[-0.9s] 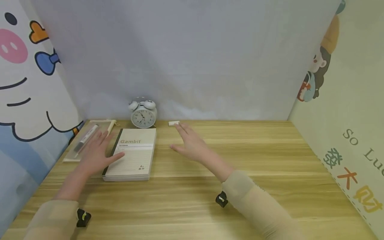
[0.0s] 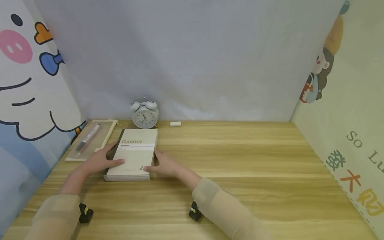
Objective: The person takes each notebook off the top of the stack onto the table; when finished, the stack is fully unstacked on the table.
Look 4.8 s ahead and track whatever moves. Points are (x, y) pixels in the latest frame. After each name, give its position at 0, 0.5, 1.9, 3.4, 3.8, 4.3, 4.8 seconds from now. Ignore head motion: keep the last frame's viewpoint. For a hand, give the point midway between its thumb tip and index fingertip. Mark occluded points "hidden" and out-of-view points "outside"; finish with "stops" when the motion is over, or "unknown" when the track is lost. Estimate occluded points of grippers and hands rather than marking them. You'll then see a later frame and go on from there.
cream Gambit notebook: (133, 151) (133, 151) (150, 134) (182, 149) (181, 151) (180, 154) (180, 155)
left hand: (122, 149) (122, 149) (135, 132) (167, 146) (167, 150) (166, 152) (160, 148)
right hand: (150, 154) (150, 155) (169, 138) (193, 148) (192, 150) (191, 154) (189, 150)

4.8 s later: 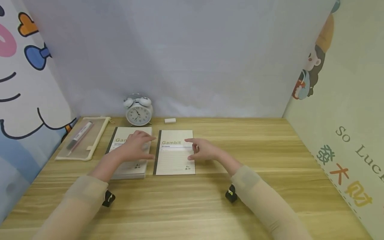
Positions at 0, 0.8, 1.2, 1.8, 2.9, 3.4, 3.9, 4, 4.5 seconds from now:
cream Gambit notebook: (127, 150) (127, 150) (127, 150) (127, 150) (134, 143) (144, 139) (157, 132) (159, 131) (174, 128)
left hand: (155, 146) (125, 142) (117, 145) (117, 147) (121, 137) (128, 132) (139, 129) (142, 128) (156, 125)
right hand: (184, 147) (159, 145) (147, 150) (142, 153) (153, 145) (162, 140) (173, 133) (175, 132) (190, 128)

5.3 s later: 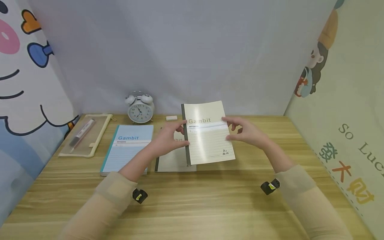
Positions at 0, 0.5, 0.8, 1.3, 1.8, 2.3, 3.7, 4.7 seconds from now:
cream Gambit notebook: (207, 131) (219, 139) (223, 142) (220, 145) (219, 147) stops
left hand: (187, 131) (199, 138) (202, 140) (201, 142) (201, 145) (200, 145) (153, 134) (120, 140)
right hand: (219, 128) (230, 135) (232, 139) (229, 142) (227, 145) (227, 145) (196, 129) (161, 143)

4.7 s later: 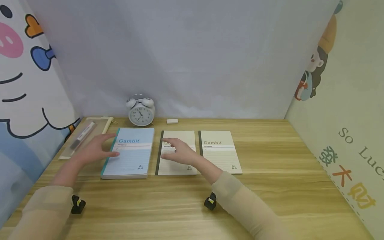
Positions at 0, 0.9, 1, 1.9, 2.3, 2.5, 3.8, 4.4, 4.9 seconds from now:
blue Gambit notebook: (129, 151) (129, 151) (129, 151) (130, 150) (132, 147) (134, 146) (162, 130) (183, 123) (204, 118)
left hand: (121, 142) (119, 147) (119, 147) (121, 147) (122, 145) (121, 143) (145, 130) (164, 123) (183, 118)
right hand: (161, 145) (146, 154) (146, 155) (148, 154) (150, 151) (150, 149) (179, 132) (199, 126) (219, 121)

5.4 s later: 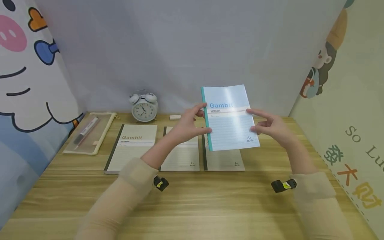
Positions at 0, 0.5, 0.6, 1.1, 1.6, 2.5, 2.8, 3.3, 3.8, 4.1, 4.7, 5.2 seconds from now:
blue Gambit notebook: (229, 116) (247, 124) (250, 126) (261, 134) (265, 139) (263, 144) (262, 146) stops
left hand: (206, 116) (223, 124) (226, 125) (238, 133) (241, 138) (240, 146) (241, 148) (239, 147) (229, 139) (221, 133) (201, 124) (172, 125)
right hand: (243, 120) (259, 125) (261, 127) (270, 133) (272, 138) (270, 145) (268, 148) (267, 148) (260, 136) (252, 131) (228, 120) (206, 121)

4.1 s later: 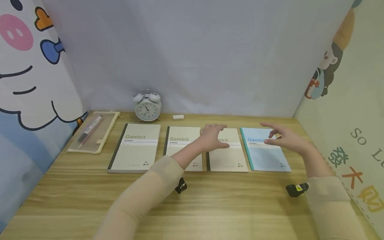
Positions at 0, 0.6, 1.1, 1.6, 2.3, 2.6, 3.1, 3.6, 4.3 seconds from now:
left hand: (224, 134) (204, 124) (175, 125) (146, 128) (129, 135) (127, 139) (127, 141) (126, 142) (125, 135)
right hand: (255, 132) (232, 121) (210, 121) (186, 126) (159, 138) (155, 142) (154, 147) (154, 147) (156, 141)

